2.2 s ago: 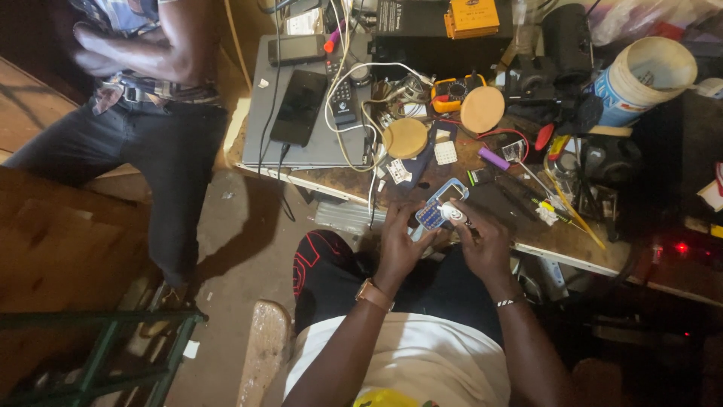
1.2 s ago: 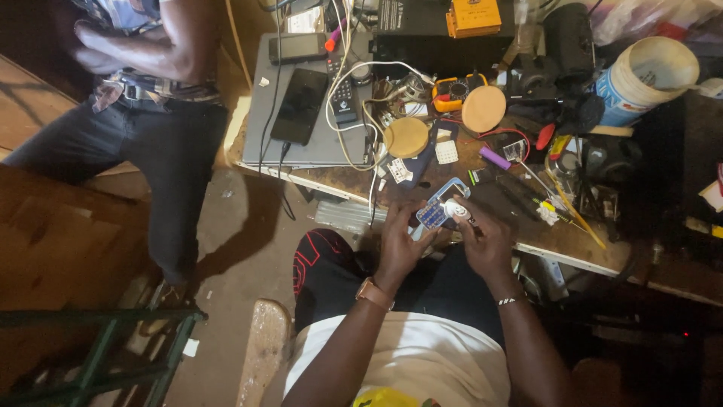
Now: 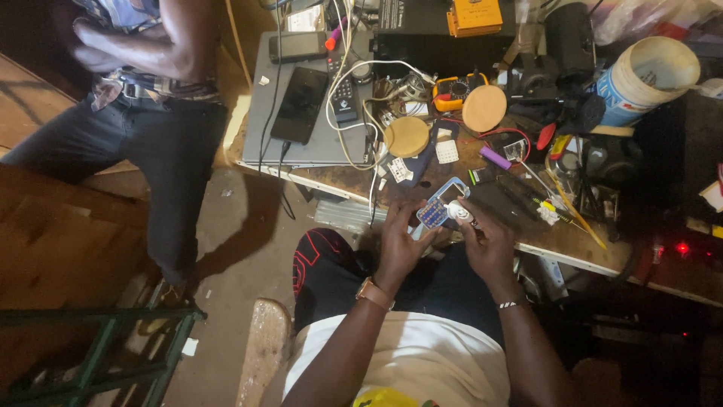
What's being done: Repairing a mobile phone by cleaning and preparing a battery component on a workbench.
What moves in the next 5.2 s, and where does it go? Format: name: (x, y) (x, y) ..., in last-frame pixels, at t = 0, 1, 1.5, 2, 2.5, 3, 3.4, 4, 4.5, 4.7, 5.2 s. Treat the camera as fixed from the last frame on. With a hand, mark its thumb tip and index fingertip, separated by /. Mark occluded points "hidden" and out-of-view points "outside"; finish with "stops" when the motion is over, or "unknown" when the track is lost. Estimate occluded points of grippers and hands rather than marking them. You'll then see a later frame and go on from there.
blue keypad mobile phone: (442, 203) (442, 203) (442, 204) (442, 204) (442, 204) (443, 203) (442, 205) (444, 199) (454, 190) stops
white glue tube: (460, 213) (461, 215) (461, 216) (460, 215) (461, 218) (460, 215) (461, 217) (567, 248) (539, 277) (516, 277) (454, 285)
left hand: (443, 231)/(425, 201) (443, 230)/(425, 201) (444, 229)/(425, 199) (443, 230)/(426, 201) (443, 231)/(426, 201) (444, 230)/(426, 200) (444, 230)/(426, 200) (446, 225)/(427, 198) (475, 230)/(435, 197) (479, 269)/(467, 244) (421, 230)/(412, 206)
right hand: (460, 221)/(458, 199) (463, 221)/(462, 201) (463, 220)/(462, 201) (461, 220)/(461, 202) (459, 223)/(458, 206) (462, 220)/(461, 204) (460, 221)/(459, 204) (561, 253)/(563, 254) (551, 280)/(542, 275) (527, 280)/(512, 275) (464, 281)/(455, 277)

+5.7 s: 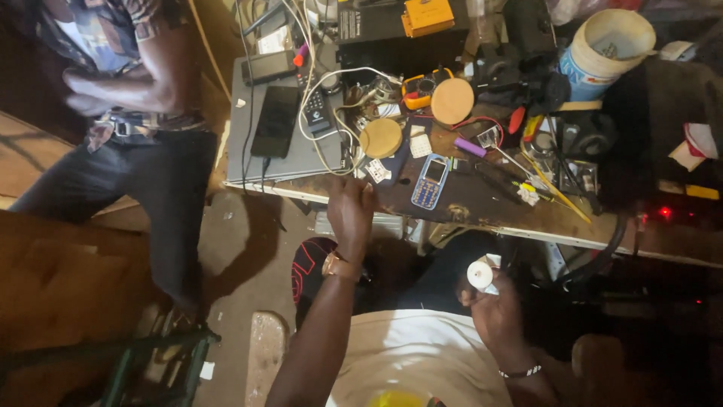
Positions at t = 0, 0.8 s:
small white tube cap: (381, 212) (433, 283)
left hand: (367, 190)/(365, 191) (419, 287)/(434, 291)
right hand: (491, 271)/(481, 270) (492, 267)/(464, 262)

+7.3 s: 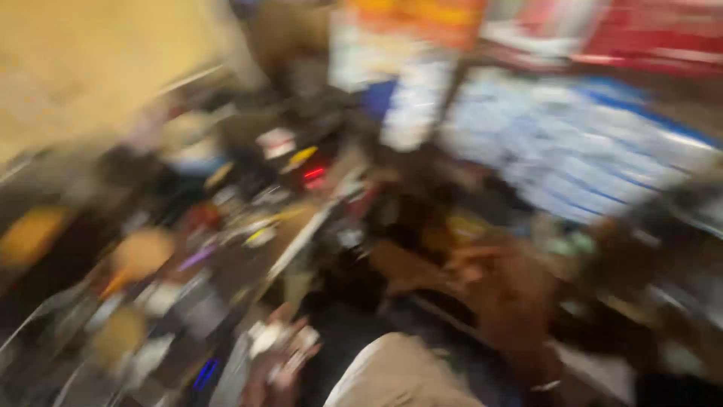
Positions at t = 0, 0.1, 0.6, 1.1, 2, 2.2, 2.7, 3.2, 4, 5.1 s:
white glue tube: (267, 337) (253, 335) (134, 391) (155, 381) outside outside (149, 406) (144, 406) (160, 399) outside
small white tube cap: hidden hidden (206, 359) (210, 312) (196, 352) (194, 354) (193, 355) (194, 355) (204, 357) (241, 370)
left hand: (282, 359)/(283, 314) (278, 358)/(287, 331) (164, 386)/(185, 374) (172, 374)/(136, 365) (164, 402)/(163, 375) (167, 401)/(165, 375) (172, 400)/(168, 375) (169, 398)/(165, 375) (179, 389)/(177, 367) (187, 393)/(198, 392)
right hand: (488, 276)/(486, 269) (352, 300)/(342, 292) (215, 368)/(207, 356) (214, 317)/(200, 310) (201, 349)/(189, 349) (199, 351)/(184, 349) (197, 352)/(183, 350) (202, 352)/(186, 351) (204, 355)/(205, 356) (239, 379)/(242, 371)

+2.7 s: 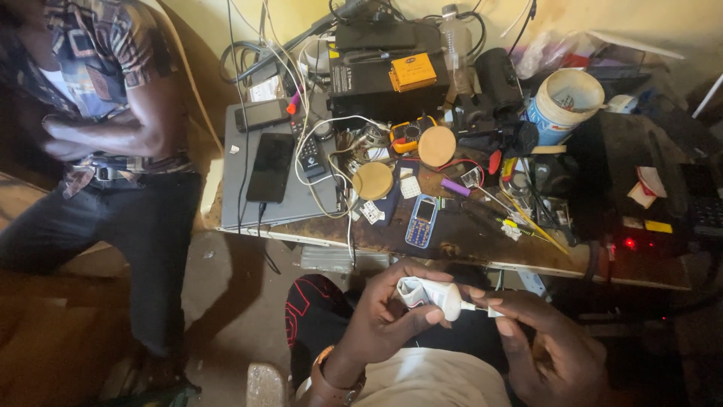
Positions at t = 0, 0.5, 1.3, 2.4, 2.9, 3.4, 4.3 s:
white glue tube: (430, 296) (432, 295) (444, 306) (420, 312) (423, 316) (424, 318) (430, 311)
small white tube cap: (495, 312) (493, 311) (481, 310) (455, 324) (457, 329) hidden hidden
left hand: (442, 311)/(445, 283) (444, 309)/(447, 283) (457, 315)/(458, 290) (439, 308)/(433, 309) (441, 311)/(437, 311) (440, 311)/(434, 313) (445, 299)/(436, 306)
right hand: (502, 316)/(491, 298) (500, 319)/(491, 301) (487, 313)/(478, 306) (451, 331)/(451, 322) (445, 335)/(449, 331) (450, 330)/(455, 338) (455, 309)/(463, 343)

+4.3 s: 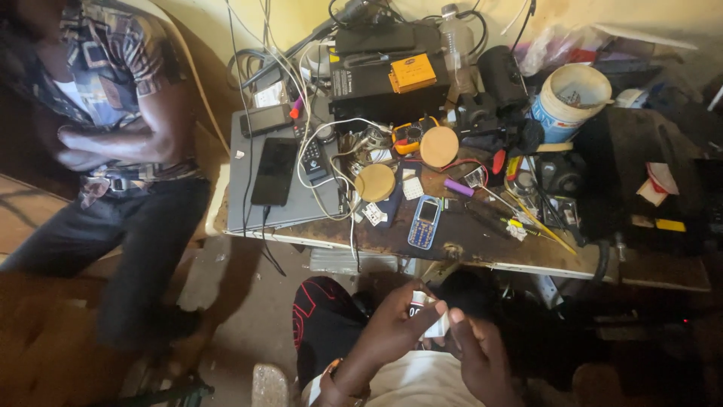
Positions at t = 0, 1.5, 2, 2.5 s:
white glue tube: (429, 314) (371, 161) stops
left hand: (445, 302)/(436, 309) (411, 226)/(398, 209) (374, 233)/(368, 219) (370, 226)/(365, 212)
right hand: (456, 312)/(465, 347) (450, 316)/(451, 332) stops

